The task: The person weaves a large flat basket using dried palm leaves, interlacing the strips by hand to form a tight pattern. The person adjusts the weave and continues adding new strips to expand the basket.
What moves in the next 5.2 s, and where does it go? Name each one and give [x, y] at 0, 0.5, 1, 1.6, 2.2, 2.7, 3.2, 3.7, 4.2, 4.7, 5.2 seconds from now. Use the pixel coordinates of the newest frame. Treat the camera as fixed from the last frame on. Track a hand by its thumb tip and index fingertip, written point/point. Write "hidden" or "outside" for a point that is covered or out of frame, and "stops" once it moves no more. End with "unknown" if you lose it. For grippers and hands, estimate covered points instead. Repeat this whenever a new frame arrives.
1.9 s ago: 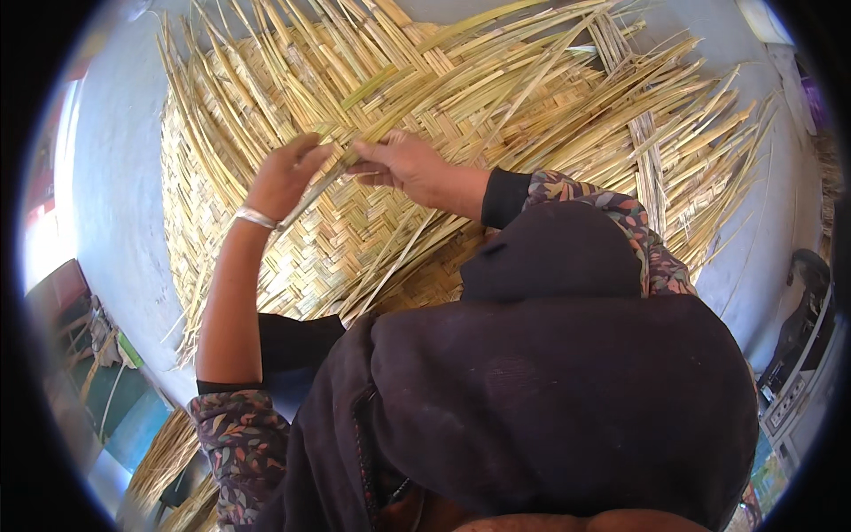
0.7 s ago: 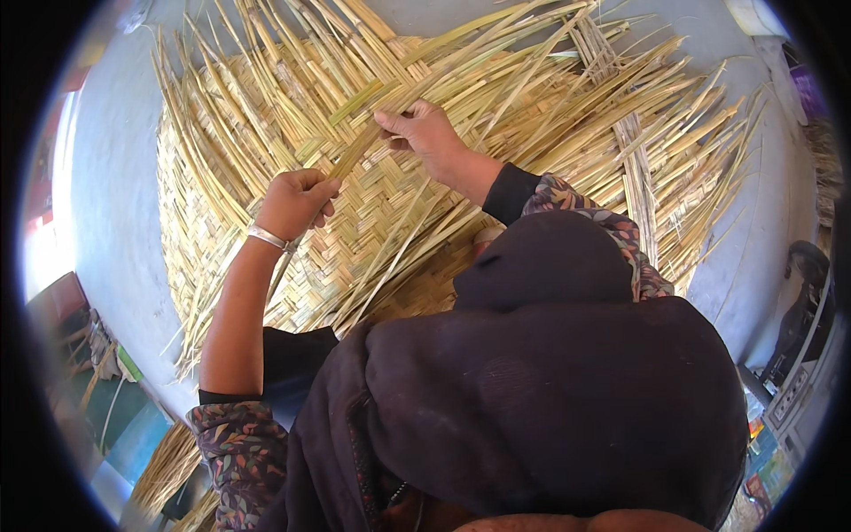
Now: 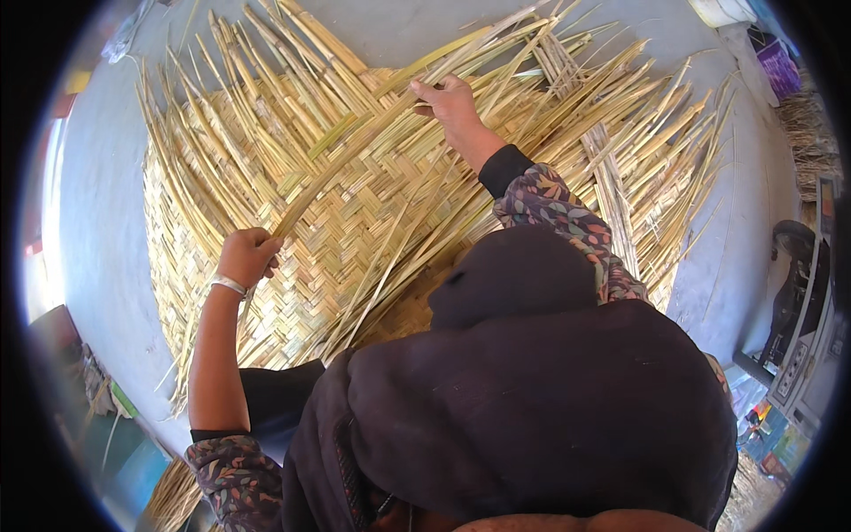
long dried palm strip: [340, 157] [328, 146] [328, 132] [335, 112] [337, 100] [340, 104] [331, 114] [270, 160] [76, 272] [163, 221] [180, 205]
left hand: [279, 240]/[277, 252] [239, 244]/[237, 255] [220, 253]/[220, 261] [201, 272]/[201, 281] [188, 274]/[187, 282] [189, 277]/[190, 282] [177, 271]/[177, 280] [152, 302]/[153, 312] [143, 320]/[140, 322] [215, 229]/[216, 223] [209, 220]/[215, 218]
right hand: [411, 83]/[422, 90] [433, 59]/[444, 63] [444, 37]/[446, 39] outside outside outside outside [584, 10]/[579, 6] outside [251, 182]/[259, 173] [246, 176]/[255, 171]

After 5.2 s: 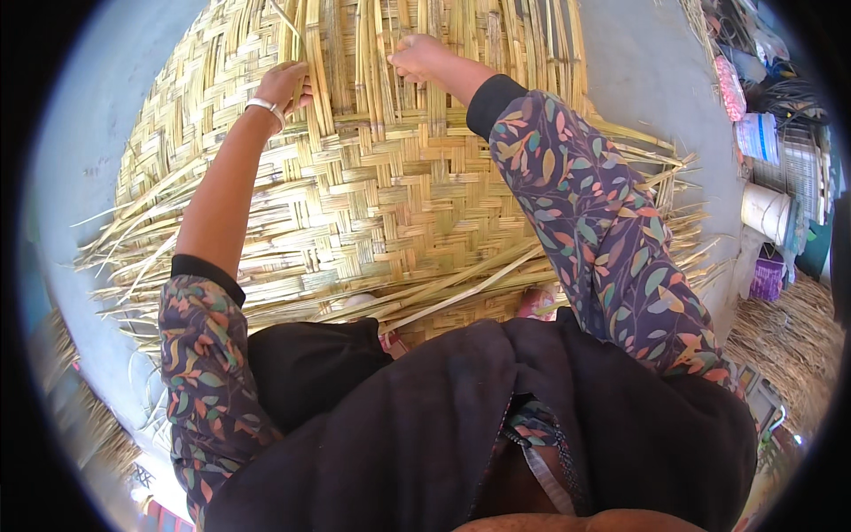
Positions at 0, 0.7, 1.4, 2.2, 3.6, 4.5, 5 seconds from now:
long dried palm strip: [285, 19] [283, 29] [288, 31] [292, 1] outside [464, 44] [474, 59]
left hand: [306, 65]/[311, 68] [311, 73]/[318, 75] [322, 73]/[328, 74] [321, 77]/[327, 76] [318, 75]/[331, 70] [307, 81]/[315, 79] [299, 73]/[300, 73]
right hand: [389, 57]/[396, 60] [394, 64]/[390, 59] [383, 14]/[367, 29] [383, 29]/[397, 30] outside [509, 35]/[500, 28] [485, 68]/[475, 82]

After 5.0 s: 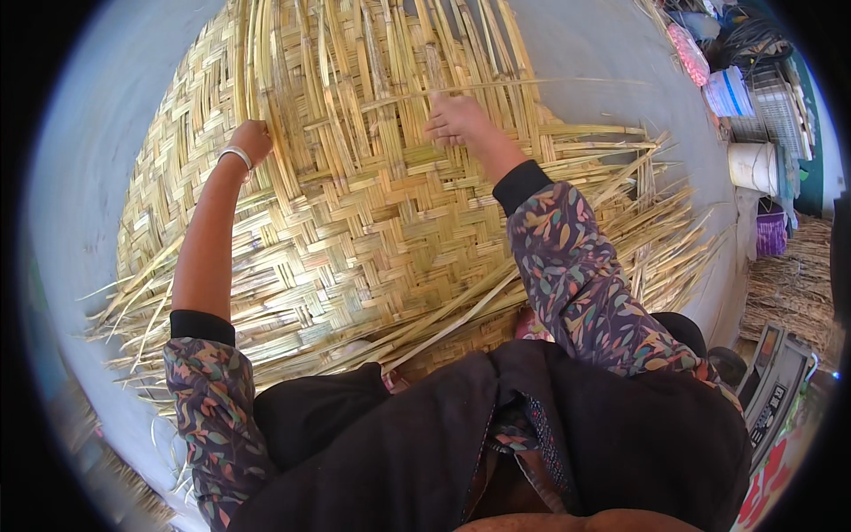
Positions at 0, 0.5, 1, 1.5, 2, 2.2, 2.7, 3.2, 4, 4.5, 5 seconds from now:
long dried palm strip: [425, 93] [379, 106] [373, 104] [393, 112] [384, 118] [387, 120] [380, 131] [382, 151] [364, 159] stops
left hand: [265, 138]/[267, 138] [266, 138]/[265, 139] [265, 142]/[267, 144] [266, 150]/[266, 145] [257, 167]/[253, 168] [254, 171]/[254, 170] [276, 169]/[266, 175] [281, 181]/[272, 185] stops
right hand: [434, 101]/[429, 117] [400, 97]/[400, 98] [400, 100]/[394, 95] [411, 108]/[423, 111] [400, 116]/[401, 112] [400, 119]/[401, 114] [387, 125]/[398, 118] [391, 145]/[404, 139] [348, 166]/[327, 166] [355, 176]/[330, 170] [350, 178]/[331, 168]

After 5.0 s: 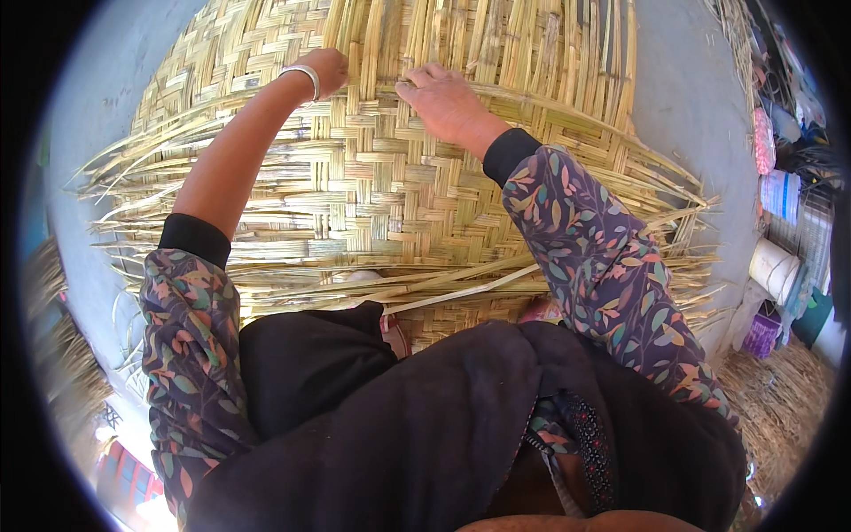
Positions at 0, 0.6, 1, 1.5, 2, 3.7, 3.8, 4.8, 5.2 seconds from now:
long dried palm strip: [445, 89] [449, 88] [448, 85] [403, 86] outside [441, 85] [441, 85] [588, 74] outside
left hand: [343, 78]/[339, 80] [342, 76]/[337, 78] [337, 80]/[325, 81] [284, 80]/[279, 78] [339, 53]/[332, 50] [261, 87]/[257, 79] [264, 89]/[258, 80] [498, 88]/[493, 81] [476, 62]/[467, 66]
right hand: [422, 104]/[406, 87] [427, 99]/[406, 79] [426, 98]/[412, 92] [329, 82]/[336, 75] [352, 66]/[360, 70] [357, 116]/[348, 92] [358, 122]/[348, 95] [580, 65]/[565, 61] [503, 52]/[527, 43]

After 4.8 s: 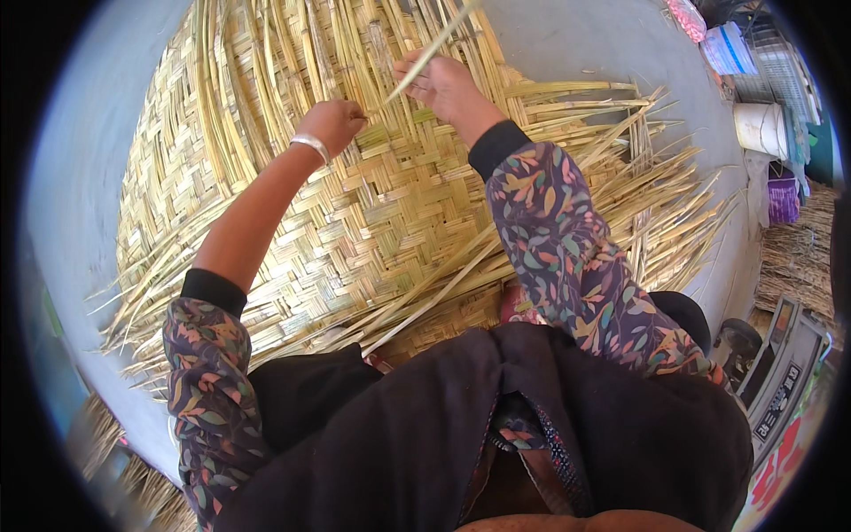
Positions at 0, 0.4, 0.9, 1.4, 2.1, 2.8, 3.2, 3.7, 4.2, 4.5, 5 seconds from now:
long dried palm strip: [428, 56] [279, 35] [318, 43] [426, 48] [463, 79] [518, 64] [469, 38] [374, 10] [374, 12] [371, 12] [500, 24]
left hand: [361, 120]/[358, 115] [334, 108]/[331, 115] [347, 109]/[340, 109] [363, 112]/[356, 106] [352, 142]/[352, 121] [405, 101]/[409, 86] [424, 91]/[410, 88] [398, 88]/[390, 95] [396, 86]/[391, 96] [396, 86]/[388, 93] [436, 74]/[428, 68]
right hand: [418, 53]/[406, 57] [355, 84]/[377, 60] [356, 83]/[368, 68] [372, 86]/[378, 72] [399, 105]/[403, 101] [506, 65]/[493, 61] [489, 61]/[483, 60] [434, 60]/[448, 53] [438, 55]/[448, 49] [434, 53]/[440, 49] [453, 47]/[446, 45]

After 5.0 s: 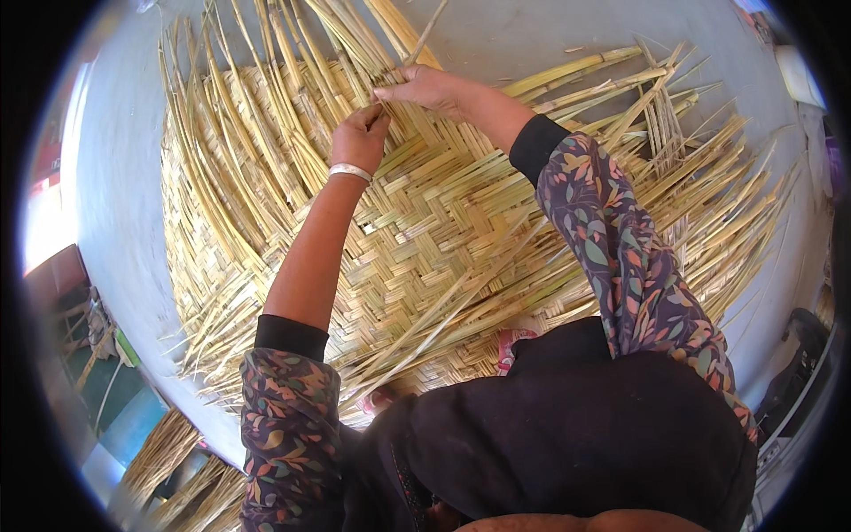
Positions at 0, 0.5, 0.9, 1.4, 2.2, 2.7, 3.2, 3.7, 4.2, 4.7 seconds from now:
long dried palm strip: [425, 36] [495, 61] [498, 69] [516, 79] [516, 80] hidden hidden hidden hidden hidden
greenish palm strip: hidden hidden hidden hidden hidden [509, 205] [501, 211] [485, 197] [478, 188] [474, 187]
left hand: [383, 118]/[378, 110] [393, 129]/[387, 126] [402, 140]/[394, 128] [413, 152]/[391, 127] [420, 167]/[403, 140] [462, 263]/[453, 254] [459, 251]/[449, 271] [434, 251]/[428, 245] [429, 251]/[422, 244] [429, 251]/[422, 250]
right hand: [375, 93]/[385, 80] [447, 97]/[445, 90] [461, 103]/[458, 96] [471, 103]/[467, 98] [506, 127]/[496, 120] [576, 260]/[569, 247] [580, 270]/[575, 269] [663, 312]/[663, 312] [666, 319]/[667, 320] [678, 317]/[673, 320]

